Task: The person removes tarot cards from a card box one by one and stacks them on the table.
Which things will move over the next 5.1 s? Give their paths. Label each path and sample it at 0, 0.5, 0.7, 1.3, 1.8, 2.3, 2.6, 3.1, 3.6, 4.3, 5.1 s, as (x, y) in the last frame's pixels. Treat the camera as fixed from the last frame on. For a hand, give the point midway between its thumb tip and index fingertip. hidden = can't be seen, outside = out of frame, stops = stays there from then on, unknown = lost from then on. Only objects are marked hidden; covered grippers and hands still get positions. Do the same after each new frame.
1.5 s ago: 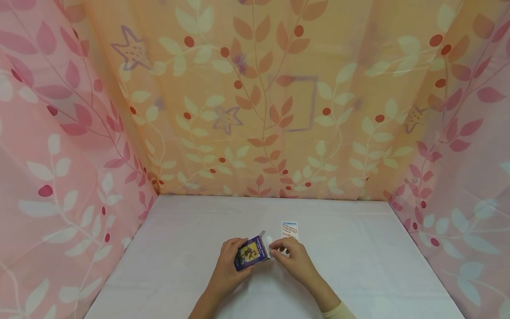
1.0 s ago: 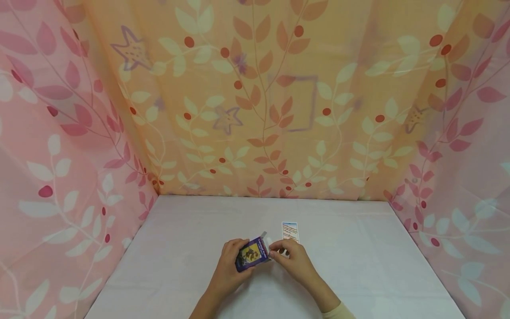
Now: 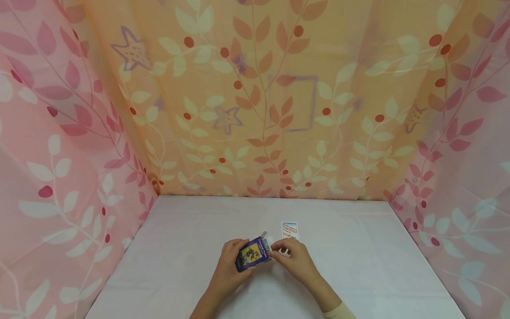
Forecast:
tarot card with red figure on green grass: (266, 245) (267, 246) (267, 246) (270, 245) (271, 243) (272, 241) (274, 240) (276, 238) (278, 237) (285, 233) (294, 226)
right hand: (269, 253) (270, 253) (271, 252) (274, 247) (279, 243) (283, 239) (286, 238) (290, 235) (293, 232) (303, 228) (307, 214)

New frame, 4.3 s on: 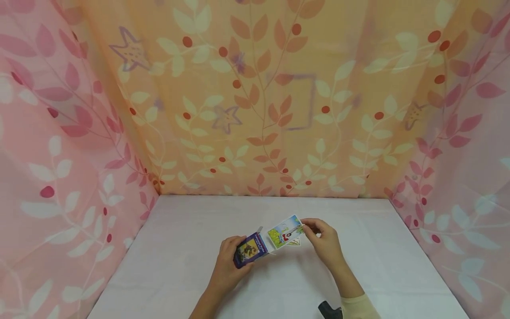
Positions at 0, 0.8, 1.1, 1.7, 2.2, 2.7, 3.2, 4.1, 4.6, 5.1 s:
tarot card with red figure on green grass: (284, 231) (293, 225) (294, 225) (292, 226) (292, 229) stops
right hand: (302, 226) (307, 212) (304, 212) (298, 211) (295, 214) (294, 216) stops

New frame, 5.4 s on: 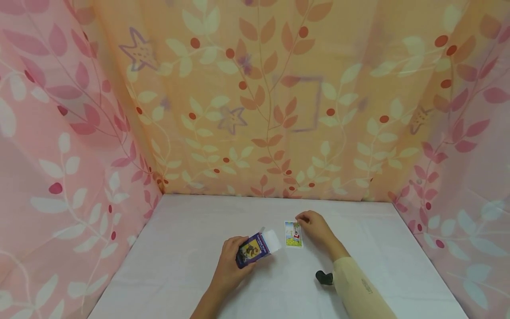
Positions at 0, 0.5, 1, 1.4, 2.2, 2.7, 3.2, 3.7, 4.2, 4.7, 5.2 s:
right hand: (297, 221) (298, 225) (294, 232) (291, 236) (281, 243) (276, 247) (272, 251) (271, 252) (272, 254) (274, 252) (277, 250)

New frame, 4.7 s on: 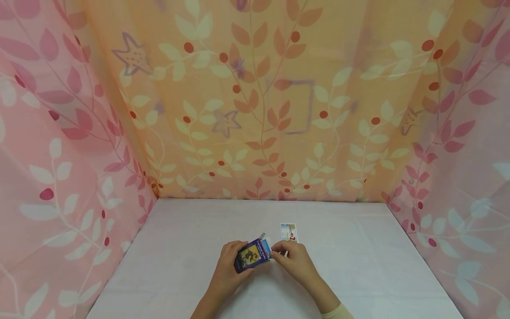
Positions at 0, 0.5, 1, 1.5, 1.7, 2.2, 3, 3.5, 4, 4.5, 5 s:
tarot card with blue sea scene: (267, 246) (268, 246) (268, 246) (271, 243) (272, 242) (274, 240) (282, 235) (290, 228) (291, 226) (292, 229) (291, 231)
right hand: (270, 254) (272, 251) (275, 248) (281, 242) (284, 241) (288, 237) (297, 229) (304, 221) (301, 215) (298, 214) (296, 216)

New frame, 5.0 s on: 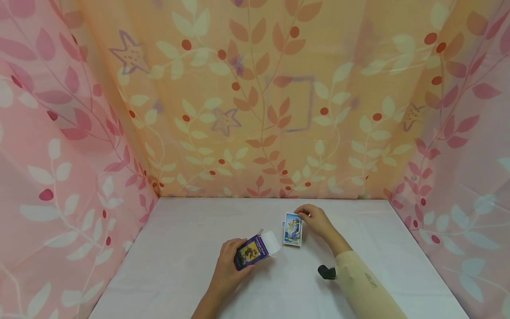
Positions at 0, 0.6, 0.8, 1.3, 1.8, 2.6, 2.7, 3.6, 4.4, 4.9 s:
right hand: (297, 214) (294, 217) (294, 218) (292, 220) (292, 221) (292, 222) (292, 221) (291, 225) (287, 231) (280, 241)

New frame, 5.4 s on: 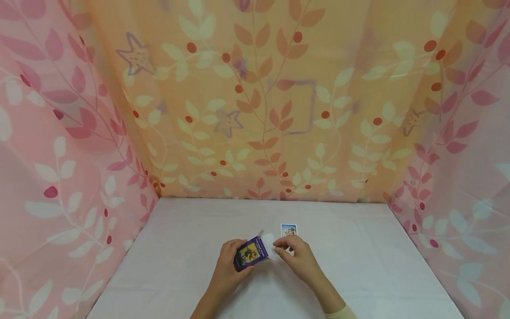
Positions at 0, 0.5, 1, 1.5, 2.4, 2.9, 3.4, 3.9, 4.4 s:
right hand: (273, 249) (270, 252) (268, 253) (268, 255) (272, 252) (275, 248) (280, 244) (287, 240) (292, 239)

